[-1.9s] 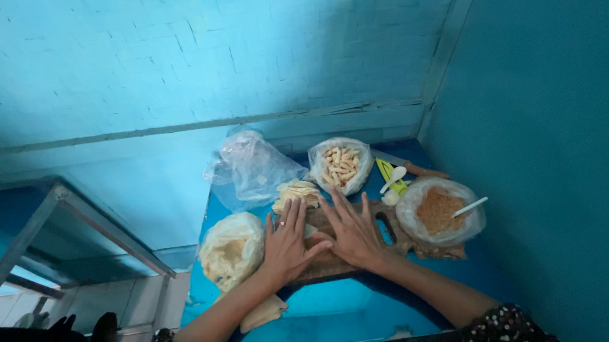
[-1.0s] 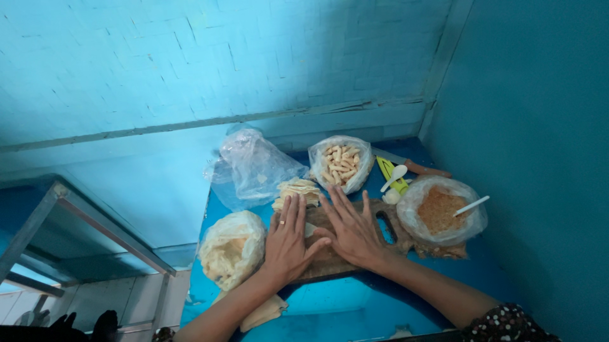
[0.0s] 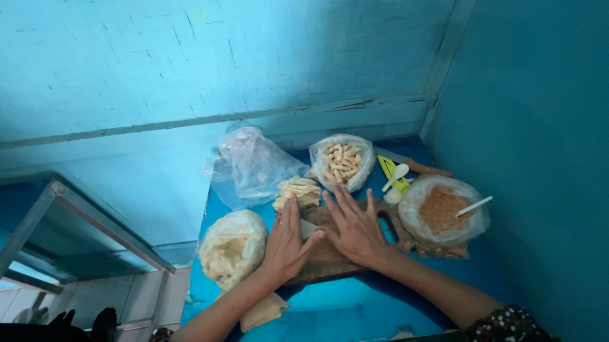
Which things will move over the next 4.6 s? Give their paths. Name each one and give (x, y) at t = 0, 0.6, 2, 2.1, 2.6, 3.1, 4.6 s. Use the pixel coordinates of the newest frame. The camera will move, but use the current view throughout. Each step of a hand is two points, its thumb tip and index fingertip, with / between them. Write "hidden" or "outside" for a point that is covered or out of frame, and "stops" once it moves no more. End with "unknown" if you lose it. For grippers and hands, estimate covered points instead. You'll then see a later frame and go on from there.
left hand: (323, 233)/(292, 195) (323, 235)/(293, 196) (296, 224)/(292, 195) (296, 222)/(292, 196) (284, 220)/(293, 201) (300, 227)/(299, 212) (299, 260)/(297, 239)
right hand: (320, 229)/(328, 192) (321, 229)/(329, 191) (317, 243)/(312, 229) (314, 239)/(315, 232) (320, 247)/(311, 229) (321, 238)/(322, 234) (438, 246)/(430, 210)

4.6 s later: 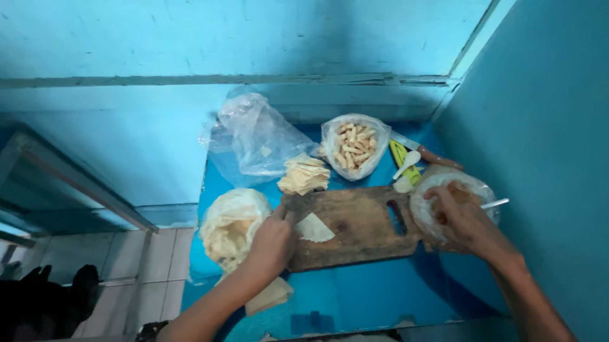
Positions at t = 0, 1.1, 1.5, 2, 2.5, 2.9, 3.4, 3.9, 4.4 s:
left hand: (294, 235)/(294, 214) (293, 245)/(299, 235) (290, 246)/(295, 236) (295, 238)/(301, 224) (299, 236)/(305, 222) (281, 257)/(289, 237) (299, 241)/(302, 229) (310, 234)/(311, 222) (310, 235)/(309, 230)
right hand: (431, 231)/(428, 197) (325, 245)/(311, 224) (330, 240)/(318, 217) (335, 234)/(331, 199) (329, 230)/(328, 195) (334, 234)/(331, 199) stops

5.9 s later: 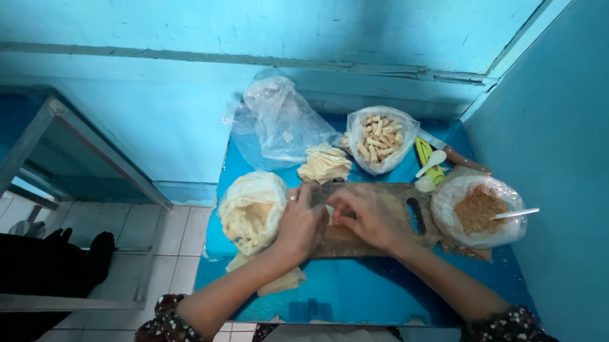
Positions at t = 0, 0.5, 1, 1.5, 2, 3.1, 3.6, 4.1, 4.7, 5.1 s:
small pastry wrapper for a mini spring roll: (329, 214) (325, 213) (325, 210) (327, 208) (327, 207) (329, 201) (334, 207) (330, 210) (319, 199) (319, 197)
left hand: (322, 220)/(323, 217) (327, 225)/(322, 215) (319, 211)/(321, 204) (322, 215)/(323, 209) (313, 206)/(321, 180) (336, 211)/(338, 196) (329, 216)/(334, 202) (324, 222)/(330, 209) (314, 196)/(321, 197) (320, 202)/(328, 198)
right hand: (338, 221)/(333, 204) (334, 215)/(336, 197) (331, 220)/(329, 204) (335, 217)/(333, 200) (332, 204)/(329, 189) (342, 202)/(343, 171) (343, 205)/(342, 179) (333, 213)/(335, 182) (333, 212)/(338, 183) (328, 205)/(328, 176)

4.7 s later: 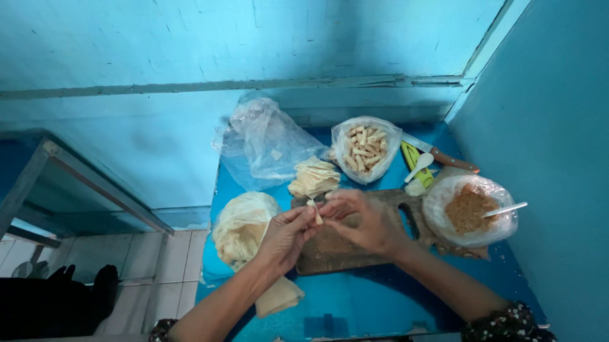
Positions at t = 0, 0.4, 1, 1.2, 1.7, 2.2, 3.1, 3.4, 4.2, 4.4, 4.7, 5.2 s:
small stack of pale yellow pastry wrappers: (279, 296) (279, 296) (279, 296) (279, 296) (264, 289) (334, 206) (385, 211) (289, 308) (475, 282) (507, 281) (428, 259) (350, 232)
left hand: (310, 210)/(318, 209) (317, 215)/(324, 210) (308, 210)/(315, 197) (254, 212)/(255, 196) (238, 295)/(238, 285) (282, 293)/(281, 275) (296, 301)/(297, 287) (282, 286)/(285, 269) (292, 292)/(295, 280) (295, 290)/(298, 279) (301, 275)/(300, 262) (316, 287)/(314, 266)
right hand: (330, 224)/(331, 195) (324, 217)/(320, 189) (339, 167)/(337, 136) (349, 149)/(347, 120) (282, 305)/(254, 301) (348, 195)/(339, 180) (369, 219)/(381, 193) (300, 301)/(292, 280) (497, 282)/(479, 264) (528, 265)/(500, 264) (440, 267)/(437, 249) (358, 228)/(356, 216)

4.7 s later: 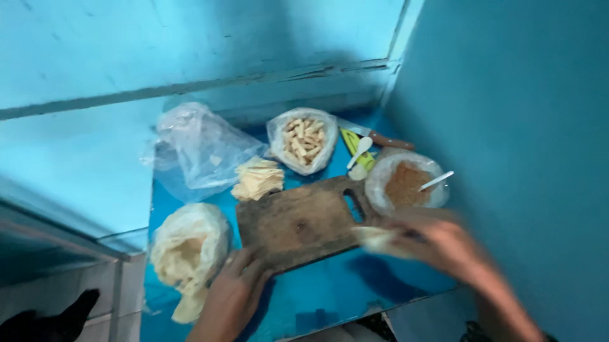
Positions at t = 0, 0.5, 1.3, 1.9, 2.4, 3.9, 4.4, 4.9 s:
small stack of pale yellow pastry wrappers: (378, 238) (306, 225) (294, 193) (358, 164) (304, 229) (246, 258) (257, 254) (242, 261)
wooden cutting board: (304, 224) (305, 231) (312, 240) stops
left hand: (266, 277)/(264, 265) (284, 286)/(280, 265) (284, 297)/(284, 273) (300, 247)/(297, 231) (289, 223)/(303, 218) (221, 274)/(232, 252) (231, 269)/(244, 248) (215, 277)/(227, 255)
right hand: (395, 242)/(390, 226) (316, 220)/(314, 208) (297, 189)/(296, 183) (353, 163)/(355, 153) (307, 204)/(301, 199) (300, 223)/(299, 218) (302, 217)/(300, 207) (282, 231)/(268, 219)

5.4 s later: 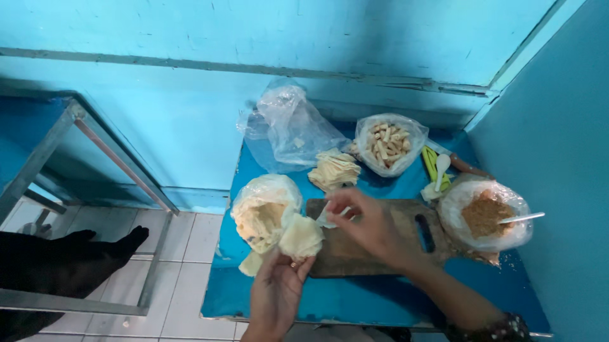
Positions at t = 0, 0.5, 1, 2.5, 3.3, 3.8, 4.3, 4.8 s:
small stack of pale yellow pastry wrappers: (301, 237) (324, 243) (314, 239) (269, 259) (320, 252) (329, 254) (325, 253) (300, 257)
thin triangular pastry wrapper: hidden hidden (353, 218) (390, 244) (408, 210) stops
left hand: (275, 249)/(292, 233) (310, 247)/(326, 244) (286, 247)/(300, 238) (259, 271)/(256, 244) (296, 264)/(316, 244) (309, 265)/(318, 244) (329, 274)/(317, 243) (285, 274)/(276, 246)
right hand: (327, 224)/(326, 204) (336, 247)/(336, 224) (365, 212)/(356, 198) (393, 246)/(386, 221) (329, 271)/(327, 251) (334, 254)/(332, 237) (336, 255)/(333, 234) (365, 213)/(359, 201)

